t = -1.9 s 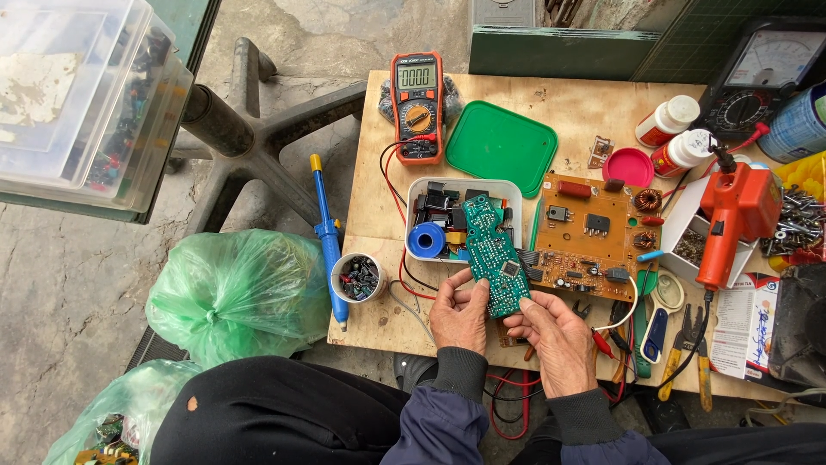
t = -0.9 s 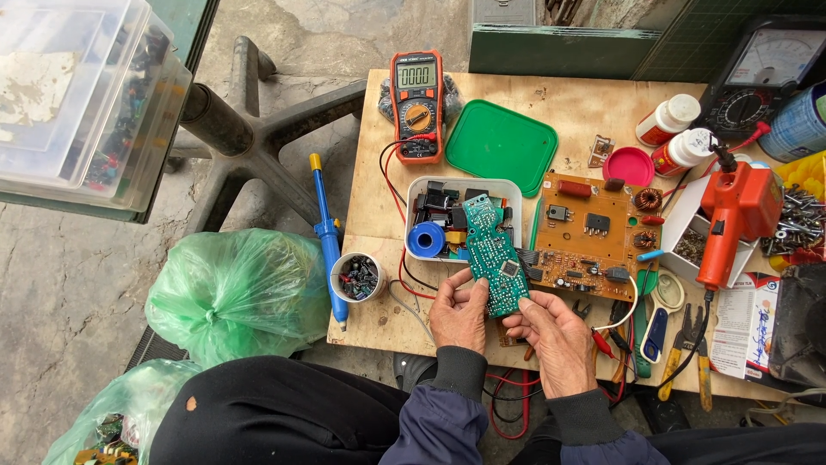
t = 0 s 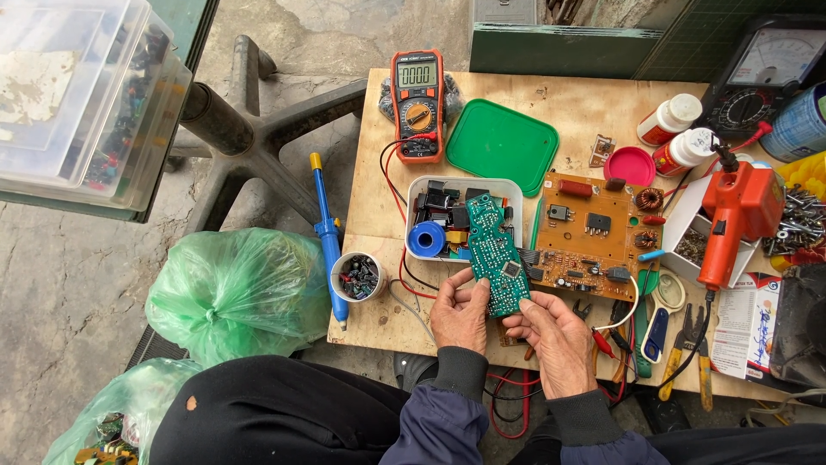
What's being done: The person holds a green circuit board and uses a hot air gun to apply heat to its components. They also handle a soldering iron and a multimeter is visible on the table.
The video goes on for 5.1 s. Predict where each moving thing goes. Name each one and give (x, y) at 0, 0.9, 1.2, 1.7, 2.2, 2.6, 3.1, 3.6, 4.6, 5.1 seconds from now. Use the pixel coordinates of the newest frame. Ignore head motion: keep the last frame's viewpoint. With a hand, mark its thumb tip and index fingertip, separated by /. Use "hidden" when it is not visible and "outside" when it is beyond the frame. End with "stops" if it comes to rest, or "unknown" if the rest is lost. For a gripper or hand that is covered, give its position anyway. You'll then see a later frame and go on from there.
green circuit board: (496, 256) (500, 254) (502, 254) (512, 243) (501, 243) (493, 241) (481, 238) (475, 233) (490, 199) (482, 201)
left hand: (484, 282)/(474, 272) (486, 281)/(476, 271) (487, 277)/(477, 261) (499, 276)/(496, 255) (479, 271)/(464, 260) (484, 298)/(478, 292) (493, 288)/(492, 293) (497, 288)/(492, 286) (486, 246)/(483, 251) (478, 247)/(475, 264)
right hand: (525, 302)/(523, 293) (526, 305)/(524, 293) (524, 307)/(525, 296) (524, 302)/(515, 293) (516, 296)/(517, 284) (510, 298)/(509, 284) (511, 309)/(498, 301) (519, 315)/(507, 305) (514, 312)/(503, 304) (510, 287)/(498, 278)

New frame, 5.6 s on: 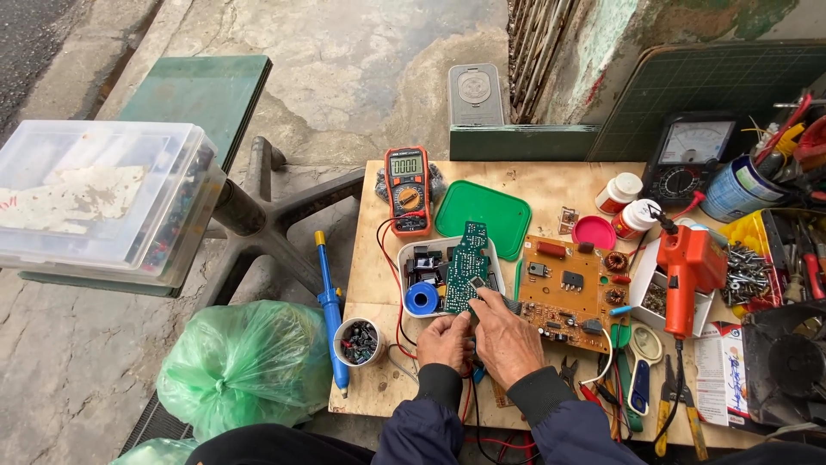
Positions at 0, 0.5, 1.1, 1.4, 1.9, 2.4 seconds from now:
blue solder spool: (421, 300) (428, 290) (428, 271) (468, 252) stops
left hand: (466, 313)/(465, 325) (432, 301)/(419, 284) (435, 282)/(414, 266) (469, 268)/(473, 231) (448, 266)/(450, 222) (478, 381)/(496, 410)
right hand: (484, 324)/(473, 300) (480, 328)/(473, 300) (485, 334)/(476, 301) (488, 332)/(475, 301) (512, 329)/(499, 288) (808, 419)/(783, 376)

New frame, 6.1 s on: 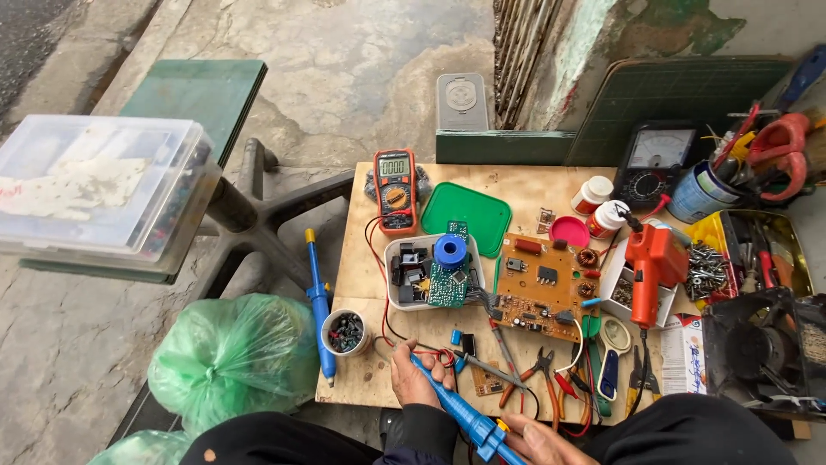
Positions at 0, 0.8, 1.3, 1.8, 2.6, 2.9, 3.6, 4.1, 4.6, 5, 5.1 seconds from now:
blue desoldering pump with yellow cap: (472, 420) (483, 430) (485, 401) (427, 376) (259, 194) (260, 195) (242, 223) (233, 221) (285, 303) (310, 301) (317, 300)
orange soldering gun: (654, 261) (654, 261) (654, 261) (654, 261) (663, 262) (691, 254) (720, 342) (701, 334) (694, 328) (720, 352) (732, 360)
left hand: (410, 349)/(416, 343) (425, 344)/(436, 343) (442, 350)/(448, 331) (452, 338)/(452, 336) (244, 166)/(278, 170) (276, 173)/(283, 180) (233, 183)/(268, 187) (240, 196)/(263, 187) (297, 274)/(296, 270) (322, 285)/(323, 272) (331, 279)/(328, 270)
right hand: (527, 415)/(501, 416) (501, 437)/(485, 414) (480, 382)/(465, 367) (595, 433)/(561, 385) (645, 276)/(646, 290) (664, 279)/(667, 298) (666, 356)/(658, 382) (653, 346)/(646, 373) (648, 345)/(644, 371) (657, 354)/(650, 372) (658, 355)/(655, 367)

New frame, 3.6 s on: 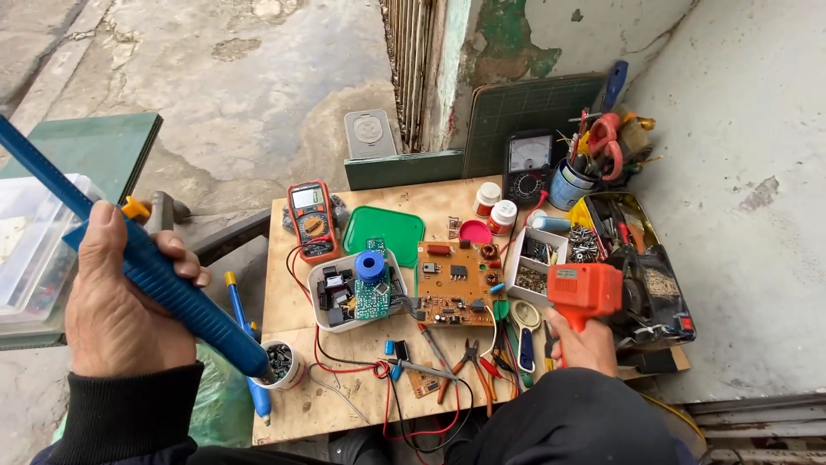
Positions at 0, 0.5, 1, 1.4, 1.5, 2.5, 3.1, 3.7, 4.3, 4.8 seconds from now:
blue desoldering pump with yellow cap: (119, 243) (113, 246) (186, 326) (218, 325) (226, 323) (267, 296) (272, 284) (276, 284) stops
orange soldering gun: (583, 292) (571, 290) (567, 287) (586, 301) (591, 303) (459, 324) (462, 323) (456, 326) (456, 325) (470, 337)
left hand: (103, 205)/(145, 209) (117, 220)/(143, 212) (195, 295)/(196, 294) (228, 306)/(231, 296) (237, 300)/(236, 294) (245, 287)/(270, 283) (258, 261)/(269, 266) (271, 263)/(283, 268) (278, 266)/(285, 272) (278, 265)/(287, 274)
right hand: (551, 314)/(551, 338) (542, 309)/(542, 334) (539, 309)/(541, 333) (546, 315)/(545, 332) (544, 314)/(545, 325) (470, 345)/(436, 336) (463, 354)/(438, 336) (451, 362)/(439, 328) (447, 360)/(443, 320) (488, 374)/(455, 360)

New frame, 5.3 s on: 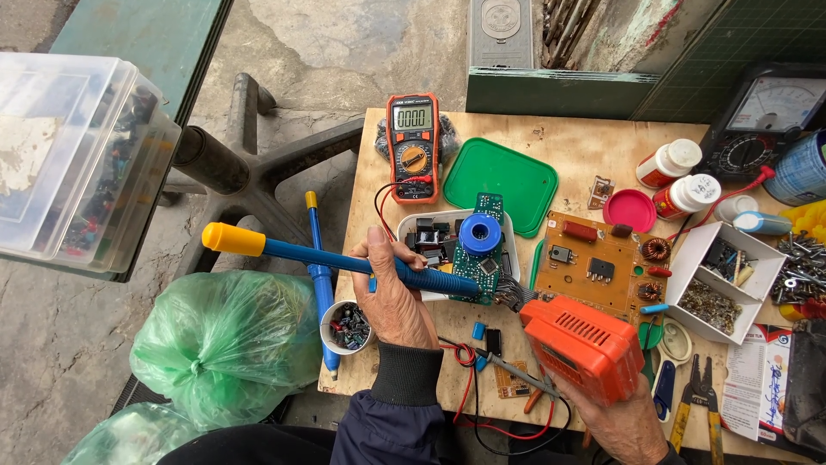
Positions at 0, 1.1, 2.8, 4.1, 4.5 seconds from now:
blue desoldering pump with yellow cap: (368, 266) (368, 264) (349, 264) (577, 451) outside
orange soldering gun: (583, 345) (583, 345) (633, 364) outside (757, 368)
left hand: (373, 235)/(381, 245) (371, 234)/(379, 241) (381, 231)/(366, 233) (566, 447)/(595, 398) (595, 462)/(619, 417)
right hand: (599, 382)/(561, 359) (586, 387)/(571, 354) (616, 384)/(599, 353) (741, 376)/(737, 341) (670, 380)/(666, 360)

